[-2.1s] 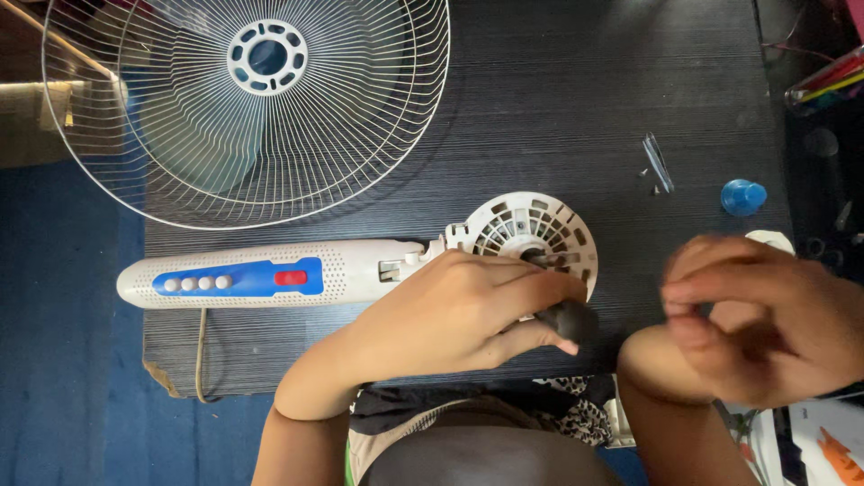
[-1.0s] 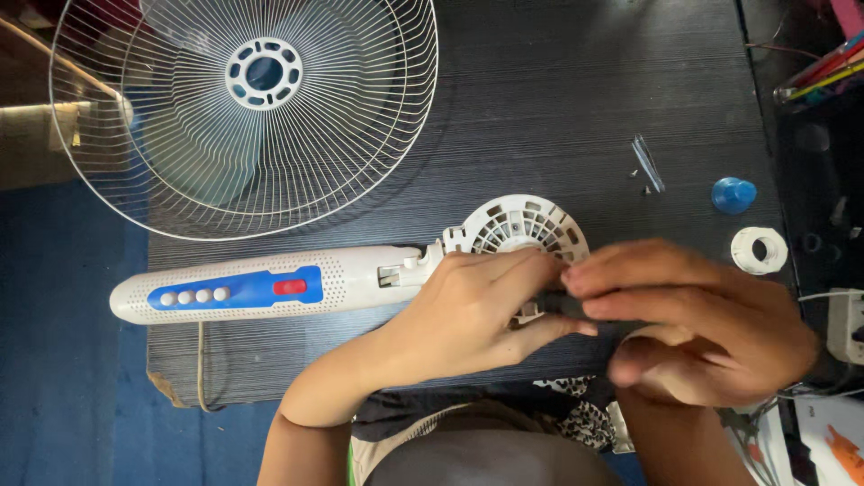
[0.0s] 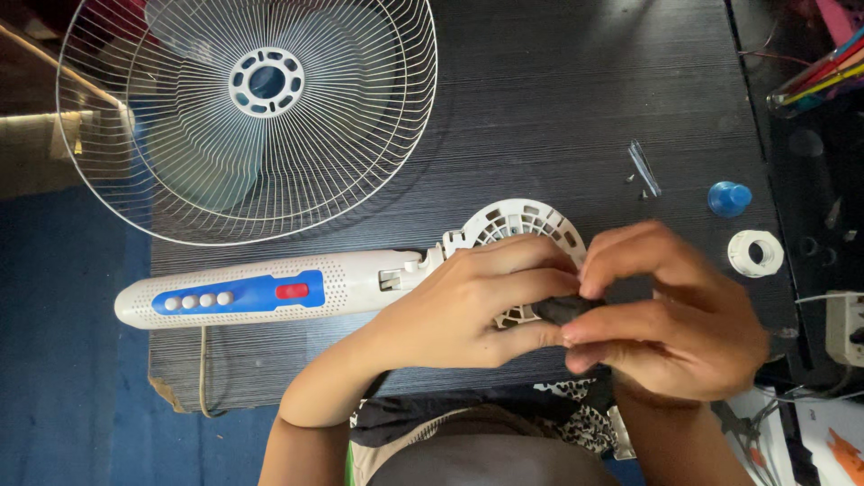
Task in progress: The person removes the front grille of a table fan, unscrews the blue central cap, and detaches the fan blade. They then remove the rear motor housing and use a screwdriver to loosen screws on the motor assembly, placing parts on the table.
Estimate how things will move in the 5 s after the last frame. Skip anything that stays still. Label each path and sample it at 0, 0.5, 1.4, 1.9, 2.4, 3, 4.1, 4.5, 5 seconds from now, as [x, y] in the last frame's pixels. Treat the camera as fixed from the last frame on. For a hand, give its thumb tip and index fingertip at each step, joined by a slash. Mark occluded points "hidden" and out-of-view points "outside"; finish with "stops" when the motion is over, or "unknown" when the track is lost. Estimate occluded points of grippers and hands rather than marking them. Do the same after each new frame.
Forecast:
black-handled screwdriver: [562, 309] [562, 310] [564, 321] [490, 270] [490, 276] [468, 279] [451, 253] [476, 225] [475, 227]
left hand: [562, 344]/[569, 295] [563, 347]/[570, 293] [552, 341]/[561, 306] [507, 300]/[484, 253] [481, 296]/[469, 252] [501, 300]/[474, 259] [485, 286]/[468, 243] [479, 260]/[480, 213] [484, 269]/[478, 208]
right hand: [563, 356]/[576, 313] [589, 347]/[588, 326] [620, 346]/[602, 326] [551, 345]/[551, 323] [526, 309]/[546, 307] [523, 315]/[541, 308] [643, 182]/[661, 188] [675, 182]/[693, 174] [676, 189]/[693, 180]

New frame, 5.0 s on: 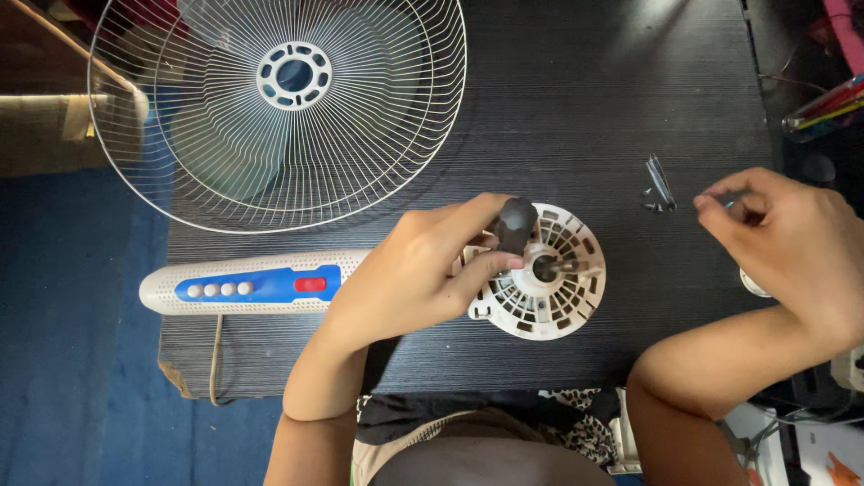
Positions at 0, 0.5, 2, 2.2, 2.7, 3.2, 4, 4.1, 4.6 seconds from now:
black-handled screwdriver: [514, 225] [527, 235] [547, 250] [547, 261] [541, 267] [546, 264] [550, 255] [552, 256] [546, 259]
left hand: [520, 267]/[518, 207] [518, 268]/[533, 212] [545, 289]/[550, 246] [545, 295]/[545, 245] [544, 301]/[550, 268] [550, 296]/[546, 238] [552, 289]/[556, 241] [544, 286]/[551, 241] [544, 293]/[548, 245]
right hand: [702, 205]/[719, 197] [687, 220]/[707, 211] [579, 269]/[574, 242] [564, 289]/[568, 264] [544, 298]/[557, 256] [561, 287]/[562, 253] [540, 268]/[561, 240] [549, 270]/[566, 242] [560, 278]/[565, 257]

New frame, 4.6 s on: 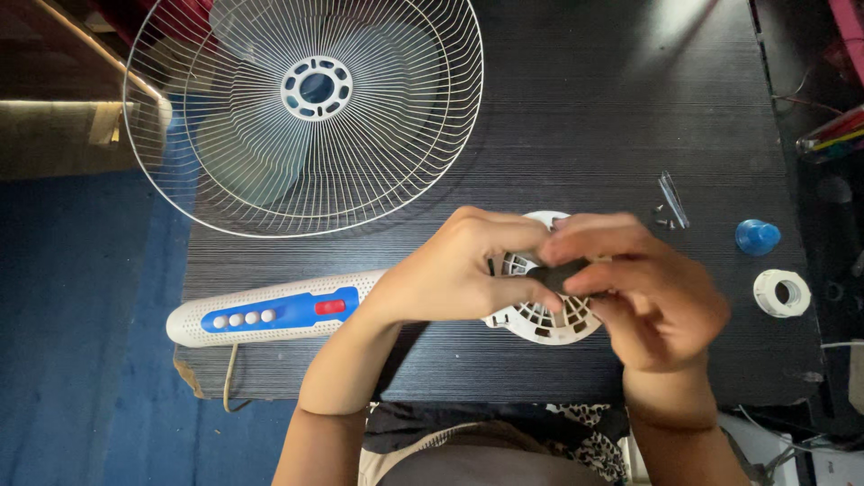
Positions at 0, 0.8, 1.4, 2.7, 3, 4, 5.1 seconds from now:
black-handled screwdriver: [559, 277] [551, 272] [562, 271] [511, 253] [500, 244] [695, 189] [659, 283]
white fan body with motor and blue button panel: [370, 289] [370, 289] [370, 289] [370, 289] [370, 289] [370, 289] [400, 292]
left hand: [557, 309]/[561, 262] [507, 297]/[485, 276] [482, 274]/[479, 307] [474, 282]/[470, 314] [471, 272]/[464, 319] [333, 265]/[357, 253] [404, 326]/[381, 265]
right hand: [573, 296]/[578, 275] [573, 278]/[585, 249] [597, 269]/[597, 267] [517, 283]/[529, 281] [514, 303]/[521, 279] [672, 218]/[685, 204] [588, 323]/[612, 262]

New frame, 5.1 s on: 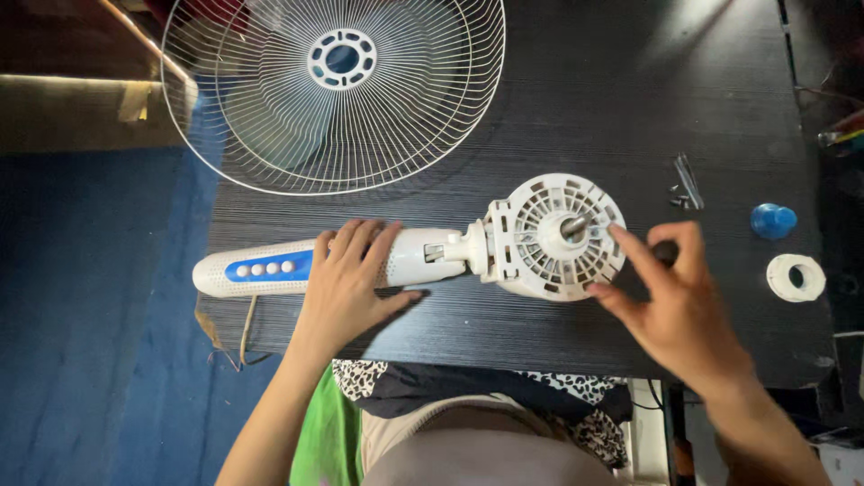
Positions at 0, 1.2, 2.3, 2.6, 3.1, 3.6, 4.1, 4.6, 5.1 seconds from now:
black-handled screwdriver: [663, 252] [632, 251] [545, 295] [532, 298] [506, 303] [497, 301] [494, 297] [489, 289] [486, 286]
white fan body with motor and blue button panel: [412, 257] [412, 256] [433, 235] [432, 238] [432, 240] [429, 240] [430, 238] [427, 236] [423, 235]
left hand: [415, 291]/[396, 228] [391, 293]/[400, 229] [456, 270]/[447, 207] [453, 272]/[445, 211] [451, 275]/[445, 212] [448, 276]/[444, 214] [449, 275]/[444, 212] stops
right hand: [593, 293]/[617, 233] [546, 287]/[588, 223] [554, 310]/[563, 288] [551, 320]/[562, 303] [512, 322]/[530, 308] [500, 322]/[511, 302] [501, 310]/[478, 305] [487, 308]/[490, 279] [484, 302]/[491, 274]

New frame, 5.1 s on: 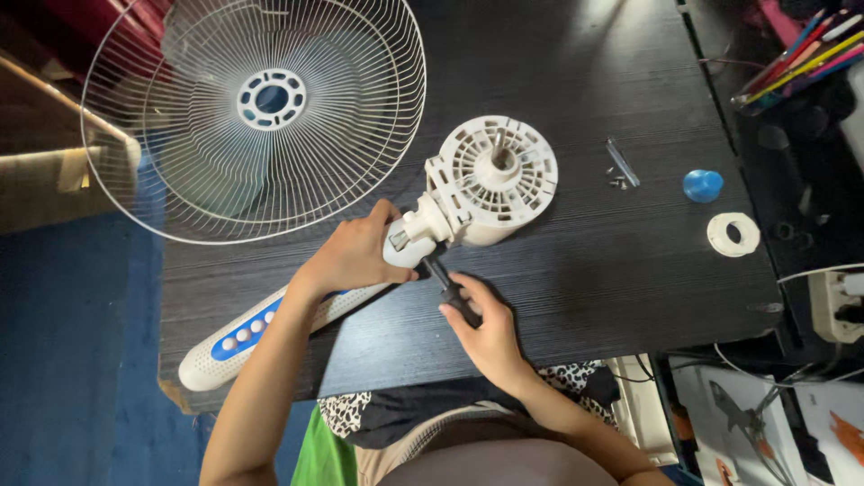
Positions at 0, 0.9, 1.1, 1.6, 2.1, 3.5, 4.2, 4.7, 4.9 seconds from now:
black-handled screwdriver: [450, 289] [467, 293] [465, 302] hidden hidden [440, 305] [444, 308] stops
white fan body with motor and blue button panel: [385, 251] [394, 259] [394, 259] [394, 259] [394, 259] [374, 265] stops
left hand: [415, 279]/[397, 221] [438, 301]/[461, 270] [441, 299]/[459, 274] [422, 313]/[437, 301] [427, 304]/[439, 288] [399, 270]/[391, 243] [411, 271]/[394, 235] stops
right hand: [450, 304]/[453, 277] [455, 298]/[462, 286] [572, 238]/[577, 227] outside outside [453, 338]/[446, 315] [452, 343]/[452, 313] [449, 336]/[458, 309] [451, 331]/[461, 311]

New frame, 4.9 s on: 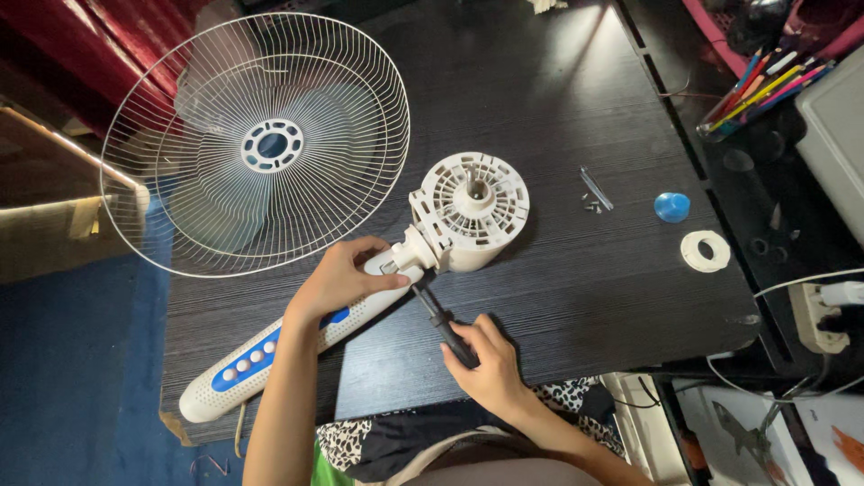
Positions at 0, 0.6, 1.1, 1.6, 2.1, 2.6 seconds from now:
black-handled screwdriver: [443, 323] [443, 316] [444, 315] [443, 314] [482, 310] hidden
left hand: [405, 282]/[394, 255] [405, 283]/[394, 256] [404, 284]/[394, 257] [405, 284]/[393, 258] [406, 283]/[390, 253] [375, 296]/[346, 265]
right hand: [445, 343]/[453, 324] [447, 336]/[455, 325] [448, 328]/[450, 309] [443, 328]/[437, 311] [484, 322]/[492, 308] [505, 271]/[519, 242]

